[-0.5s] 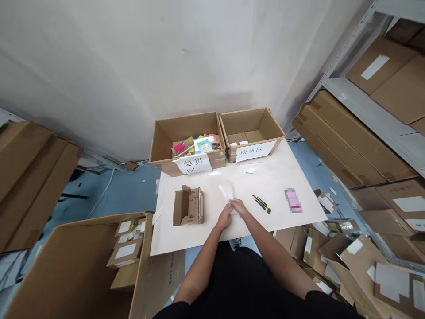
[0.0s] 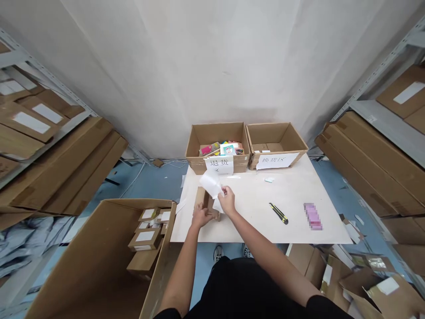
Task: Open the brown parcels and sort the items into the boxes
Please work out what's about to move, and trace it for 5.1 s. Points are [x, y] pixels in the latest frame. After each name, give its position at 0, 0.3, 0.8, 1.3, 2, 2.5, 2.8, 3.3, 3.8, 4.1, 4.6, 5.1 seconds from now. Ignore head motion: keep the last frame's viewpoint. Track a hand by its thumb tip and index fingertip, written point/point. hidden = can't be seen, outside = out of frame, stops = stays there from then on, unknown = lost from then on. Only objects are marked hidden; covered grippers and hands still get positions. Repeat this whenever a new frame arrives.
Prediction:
torn open cardboard box: [212, 202] [215, 202] [225, 202] [278, 187] outside outside outside hidden hidden hidden hidden hidden
translucent white plastic wrap: [212, 186] [216, 193] [221, 204] [279, 192] outside outside outside hidden hidden hidden hidden hidden
small brown parcel with white label: hidden [155, 281] [155, 281] [155, 281] [155, 281] [155, 281] [155, 281] [155, 281] [155, 281] [155, 281] [155, 281] [169, 274]

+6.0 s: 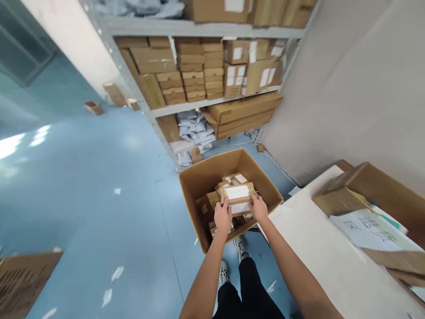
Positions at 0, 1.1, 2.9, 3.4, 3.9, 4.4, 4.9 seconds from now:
small brown parcel with white label: [238, 197] [347, 283] [358, 280] [361, 282] [361, 282] [363, 284] [360, 286]
yellow and black utility knife: outside outside [366, 280] [369, 305] outside outside outside
right hand: [251, 204]/[250, 194] [357, 300]/[364, 288] [353, 293]/[362, 275] outside/[362, 300] outside outside outside

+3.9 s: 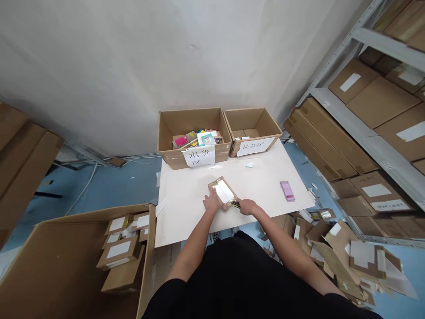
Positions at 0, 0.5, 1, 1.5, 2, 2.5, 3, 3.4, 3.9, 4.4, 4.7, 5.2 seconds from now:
yellow and black utility knife: [235, 204] [255, 198] [247, 194] [243, 198] [248, 197] [241, 175] [241, 177] [242, 193] [243, 197] [243, 183] [243, 189] [239, 185]
left hand: [226, 205]/[216, 188] [226, 205]/[232, 194] [230, 201]/[231, 192] [229, 202]/[231, 193] [223, 192]/[224, 185] [222, 199]/[225, 192] [226, 200]/[224, 192] [228, 201]/[226, 190] [229, 199]/[226, 190] [226, 202]/[225, 191] [226, 199]/[223, 189] [229, 198]/[225, 187]
right hand: [242, 212]/[236, 205] [256, 197]/[256, 199] [247, 199]/[247, 191] [244, 208]/[242, 197] [241, 201]/[251, 195] [235, 181]/[244, 175] [236, 181]/[244, 175] [244, 197]/[242, 190] [245, 204]/[244, 196] [236, 189]/[244, 186] [237, 193]/[241, 192] [240, 190]/[241, 183]

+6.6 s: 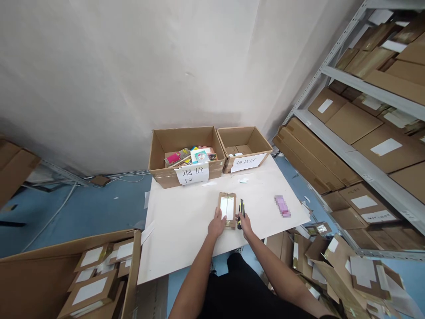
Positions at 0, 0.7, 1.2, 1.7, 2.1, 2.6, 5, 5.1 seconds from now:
small brown parcel with white label: [227, 209] [214, 207] [216, 206] [215, 206] [218, 207] [222, 209] [217, 210] [216, 210]
yellow and black utility knife: [241, 214] [231, 209] [223, 202] [218, 203] [228, 220] [247, 218] [238, 216] [242, 222]
left hand: [224, 217]/[221, 210] [206, 222]/[199, 214] [215, 219]/[210, 201] [216, 219]/[210, 202] [216, 218]/[211, 202] [225, 216]/[220, 204] [216, 221]/[222, 208] [218, 216]/[219, 206]
right hand: [238, 211]/[236, 215] [230, 208]/[228, 210] [224, 208]/[225, 203] [215, 213]/[216, 200] [232, 230]/[227, 222] [245, 218]/[247, 212] [234, 213]/[235, 215] [237, 217]/[238, 219]

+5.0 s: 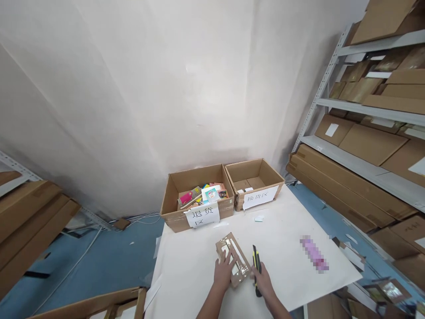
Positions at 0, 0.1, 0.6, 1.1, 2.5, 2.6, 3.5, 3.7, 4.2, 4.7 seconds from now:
small brown parcel with white label: [233, 259] [231, 258] [231, 257] [231, 256] [237, 264] stops
yellow and black utility knife: [257, 269] [263, 279] [252, 261] [253, 265] [270, 259] stops
left hand: [233, 275]/[239, 256] [235, 268]/[235, 253] [237, 269]/[234, 252] [240, 267]/[235, 252] [227, 264]/[224, 274] [225, 263]/[225, 276] [220, 268]/[218, 261] [228, 275]/[232, 267] [235, 280]/[234, 293] [240, 304]/[237, 300]
right hand: [252, 264]/[254, 268] [256, 271]/[259, 274] [255, 269]/[252, 254] [255, 279]/[252, 263] [245, 254]/[247, 247] [245, 254]/[247, 247] [253, 263]/[255, 255] [251, 265]/[247, 258] [244, 255]/[240, 237] [243, 257]/[237, 248]

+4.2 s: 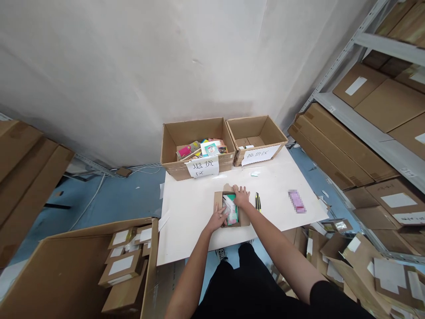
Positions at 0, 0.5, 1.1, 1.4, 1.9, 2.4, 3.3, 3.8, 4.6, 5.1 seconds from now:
small brown parcel with white label: [231, 209] [231, 207] [231, 208] [230, 207] [229, 208] [230, 208] [225, 205] [220, 205] [189, 208] [188, 209]
small green and white product box: [232, 208] [232, 208] [231, 209] [230, 210] [228, 210] [227, 209] [221, 207] [216, 209] [230, 205] [230, 204]
left hand: [228, 216]/[227, 224] [231, 230]/[229, 227] [232, 228]/[231, 227] [231, 227]/[232, 227] [231, 228]/[232, 228] [231, 227]/[231, 228] [227, 225]/[227, 226] [223, 224]/[224, 225] [191, 227]/[193, 223] [220, 209]/[226, 199]
right hand: [236, 200]/[234, 187] [236, 201]/[232, 195] [232, 203]/[231, 193] [229, 204]/[232, 205] [226, 209]/[227, 200] [228, 210]/[224, 200] [222, 207]/[221, 198] [218, 206]/[214, 195] [229, 204]/[232, 189] [234, 208]/[232, 188]

